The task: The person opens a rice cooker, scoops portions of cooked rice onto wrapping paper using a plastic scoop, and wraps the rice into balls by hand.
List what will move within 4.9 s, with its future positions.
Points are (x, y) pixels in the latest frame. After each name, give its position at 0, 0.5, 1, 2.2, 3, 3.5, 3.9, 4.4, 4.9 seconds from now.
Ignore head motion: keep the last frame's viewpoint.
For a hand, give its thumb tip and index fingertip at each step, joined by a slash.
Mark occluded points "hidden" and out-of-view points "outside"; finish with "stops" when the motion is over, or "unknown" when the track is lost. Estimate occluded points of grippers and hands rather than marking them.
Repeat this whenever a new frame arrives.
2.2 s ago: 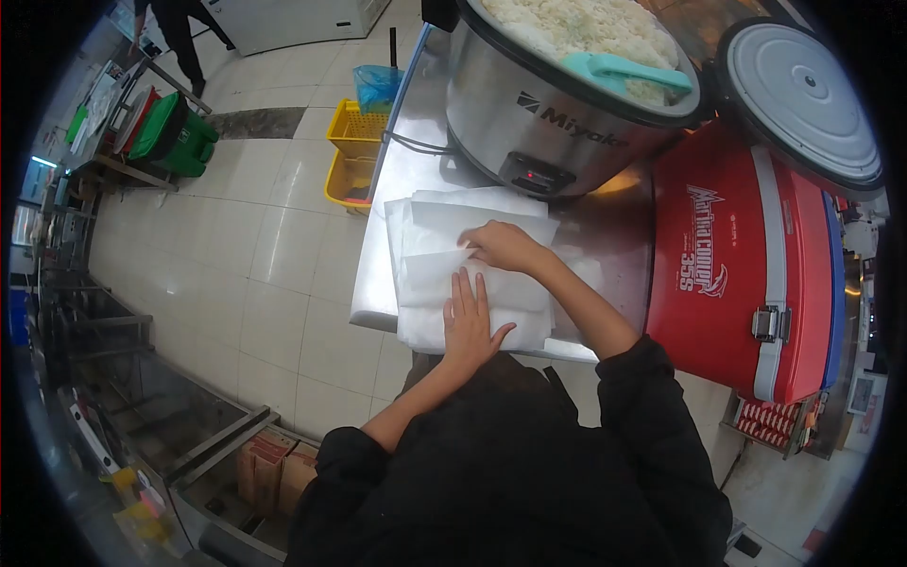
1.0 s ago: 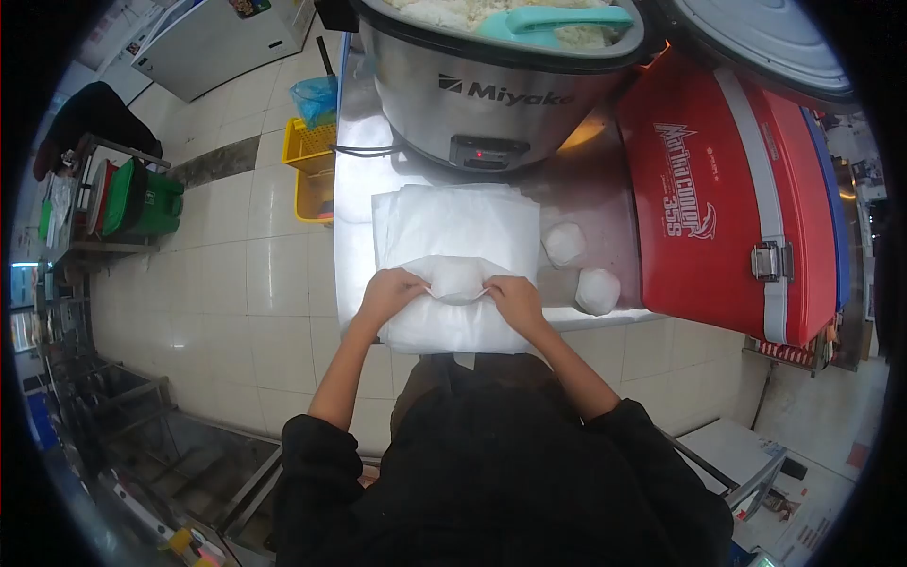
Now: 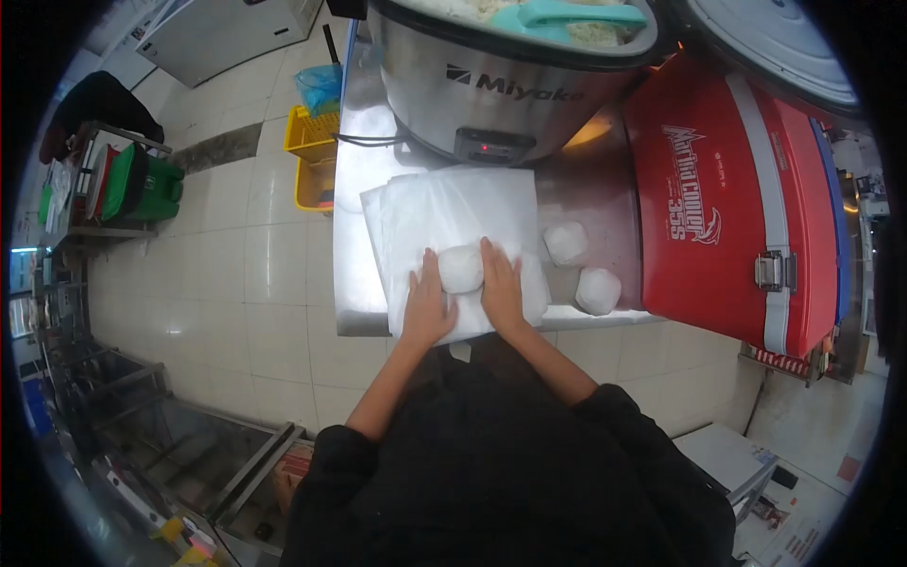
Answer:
teal plastic rice scoop: (530, 20) (530, 20) (530, 20) outside (562, 27) outside outside (538, 38) (529, 29)
white paper rice wrap: (461, 268) (477, 254) (573, 200) (580, 197) stops
left hand: (446, 291)/(432, 254) (470, 258)/(459, 236) (526, 251)/(496, 221) outside outside stops
right hand: (484, 276)/(486, 244) (484, 257)/(484, 223) (583, 186)/(594, 190) outside outside/(593, 14) outside/(595, 1) outside (545, 13)/(568, 30) outside/(546, 19)

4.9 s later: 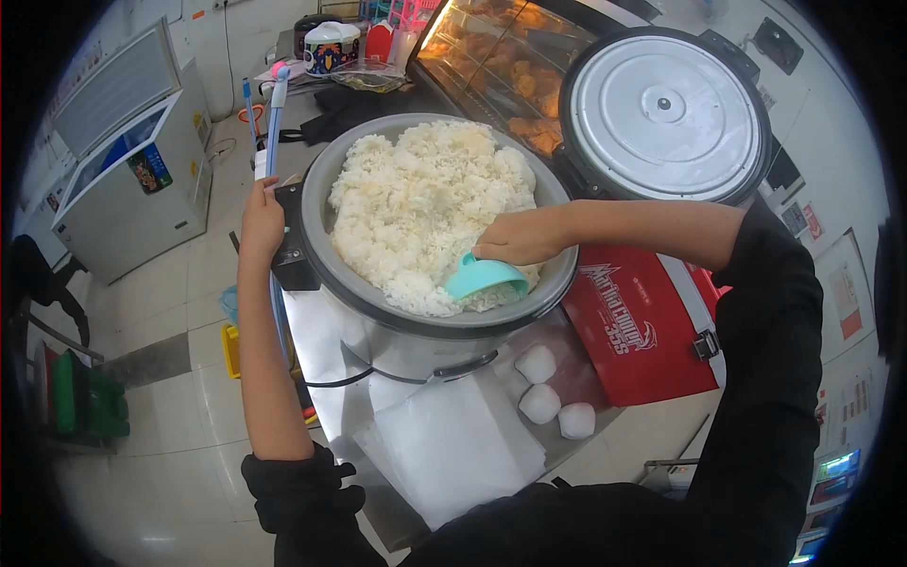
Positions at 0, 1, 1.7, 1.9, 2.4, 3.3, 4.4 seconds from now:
teal plastic rice scoop: (485, 278) (483, 251) (485, 280) (496, 252) (487, 285) (479, 282) (518, 344)
left hand: (266, 185)/(275, 178) (263, 190)/(272, 183) (264, 185)/(274, 177) (264, 189)/(274, 183) (265, 188)/(278, 180) (266, 187)/(275, 180) (451, 484)/(441, 469)
right hand: (476, 252)/(495, 260) (505, 228)/(512, 228) (480, 252)/(508, 254) (495, 221)/(527, 228) (484, 256)/(502, 254) (486, 251)/(509, 254) (574, 363)/(566, 389)

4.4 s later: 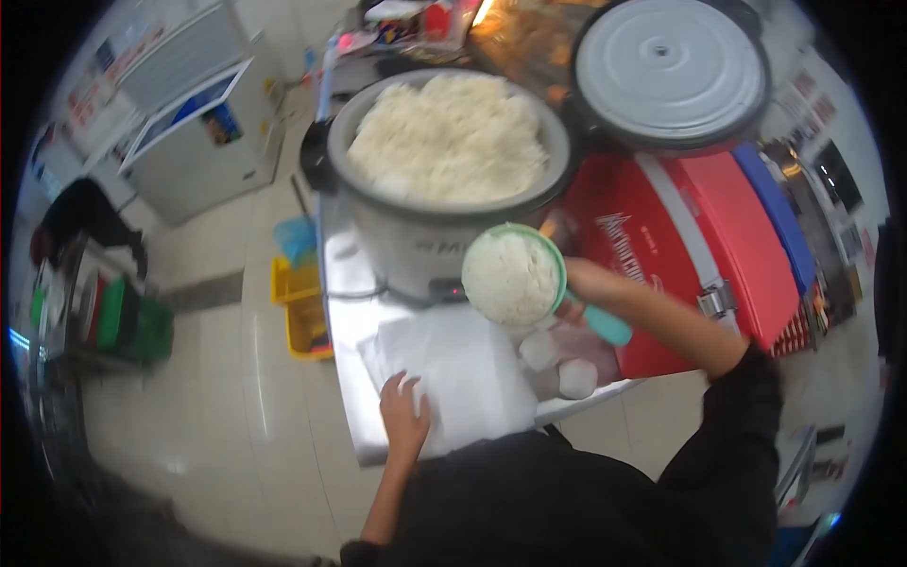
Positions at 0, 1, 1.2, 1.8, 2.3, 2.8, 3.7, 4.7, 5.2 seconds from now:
teal plastic rice scoop: (514, 274) (445, 378) (447, 376) (479, 176) (472, 178) stops
white paper rice wrap: (456, 377) (456, 377) (456, 377) (456, 377) (446, 378) (447, 379) (451, 398) (448, 387) (446, 399)
left hand: (424, 399)/(417, 380) (455, 426)/(399, 381) (448, 428)/(395, 384) (422, 452)/(396, 438) (407, 454)/(399, 449) (414, 452)/(405, 444) (407, 447)/(404, 442) (495, 427)/(454, 396) (490, 428)/(450, 398)
right hand: (535, 267)/(525, 294) (454, 400)/(463, 381) (459, 397)/(469, 374) (474, 151)/(463, 133) (442, 463)/(438, 446) (423, 443)/(426, 435) (521, 426)/(519, 420) (445, 357)/(443, 344) (457, 400)/(446, 391)

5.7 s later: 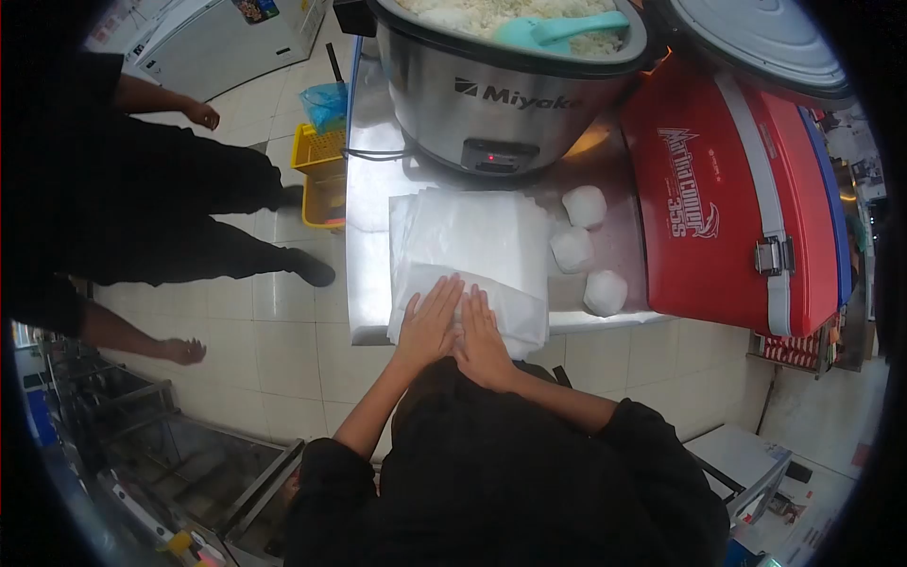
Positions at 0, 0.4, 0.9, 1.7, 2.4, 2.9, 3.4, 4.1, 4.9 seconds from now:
teal plastic rice scoop: (534, 35) (534, 35) (534, 35) (534, 35) (534, 35) (534, 35) (534, 35) outside (574, 2)
white paper rice wrap: (465, 301) (470, 297) (469, 292) (475, 282) (484, 268) (607, 175) stops
left hand: (467, 329)/(455, 286) (440, 317)/(442, 292) (440, 305)/(437, 291) (456, 295)/(447, 259) (489, 264)/(487, 254) (487, 263)/(443, 235) (456, 285)/(453, 251) outside outside
right hand: (456, 346)/(469, 301) (494, 326)/(498, 303) (505, 285)/(509, 286) (499, 294)/(503, 261) (496, 265)/(507, 239) (612, 168)/(628, 170) (674, 118)/(666, 101) outside outside

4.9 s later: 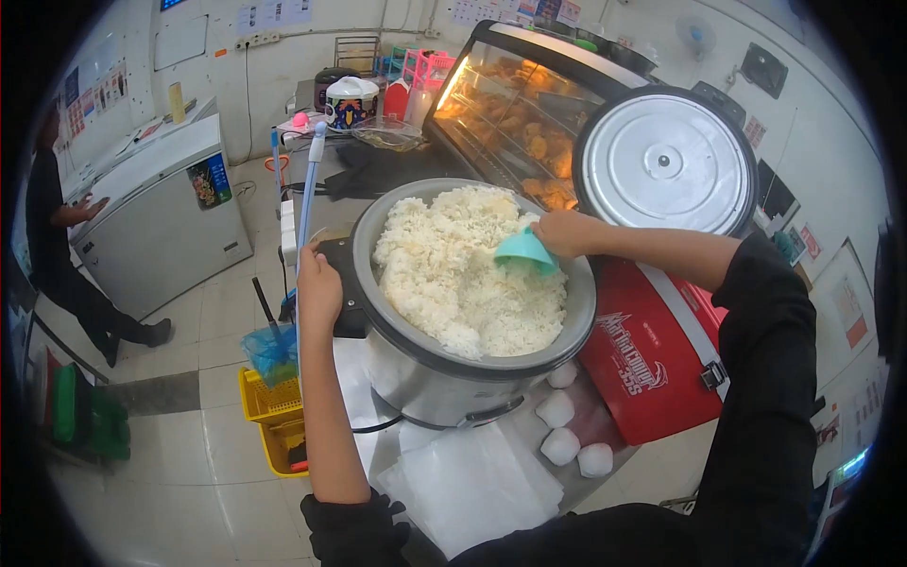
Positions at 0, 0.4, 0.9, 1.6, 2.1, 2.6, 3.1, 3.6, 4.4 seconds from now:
teal plastic rice scoop: (526, 251) (506, 304) (515, 323) (524, 266) (514, 328) (524, 307) (517, 324) (537, 283) (474, 463)
left hand: (318, 254)/(317, 244) (318, 254)/(317, 245) (316, 248)/(316, 241) (315, 252)/(316, 243) (313, 252)/(316, 246) (315, 253)/(319, 246) (314, 254)/(315, 245) (318, 264)/(317, 250) (502, 524)/(445, 508)
right hand: (547, 237)/(549, 234) (517, 286)/(526, 288) (514, 294)/(528, 302) (551, 257)/(551, 256) (525, 304)/(538, 310) (507, 278)/(545, 294) (522, 301)/(539, 304) (553, 274)/(572, 267) (486, 456)/(495, 456)

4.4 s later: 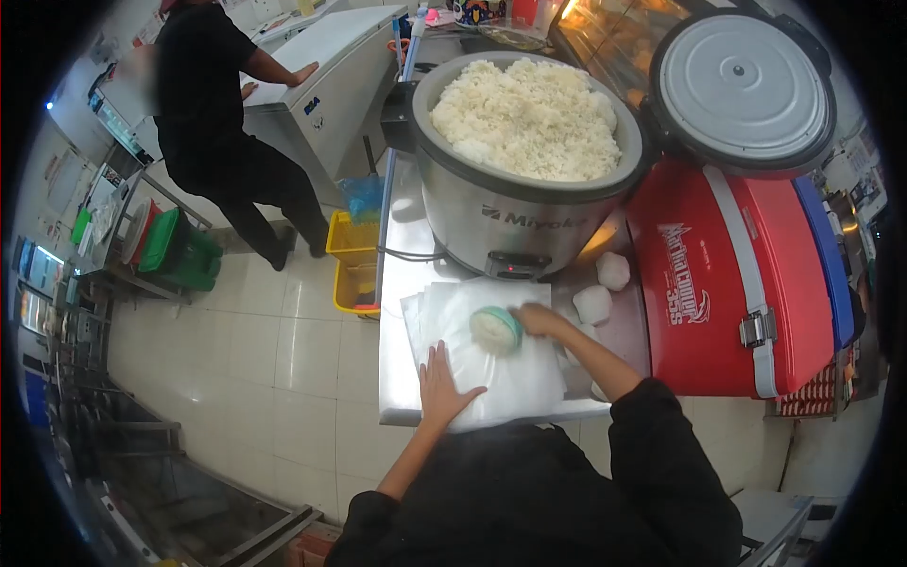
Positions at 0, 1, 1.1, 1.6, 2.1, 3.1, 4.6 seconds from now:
teal plastic rice scoop: (497, 329) (480, 348) (482, 346) (573, 132) (549, 162) stops
left hand: (486, 390)/(441, 345) (487, 392)/(448, 345) (483, 398)/(448, 346) (455, 410)/(419, 383) (435, 405)/(426, 401) (431, 388)/(431, 407) (431, 421)/(443, 416)
right hand: (504, 317)/(516, 325) (481, 369)/(498, 353) (484, 369)/(502, 346) (608, 127)/(600, 97) (486, 416)/(480, 408) (497, 400)/(506, 397) (531, 425)/(531, 417)

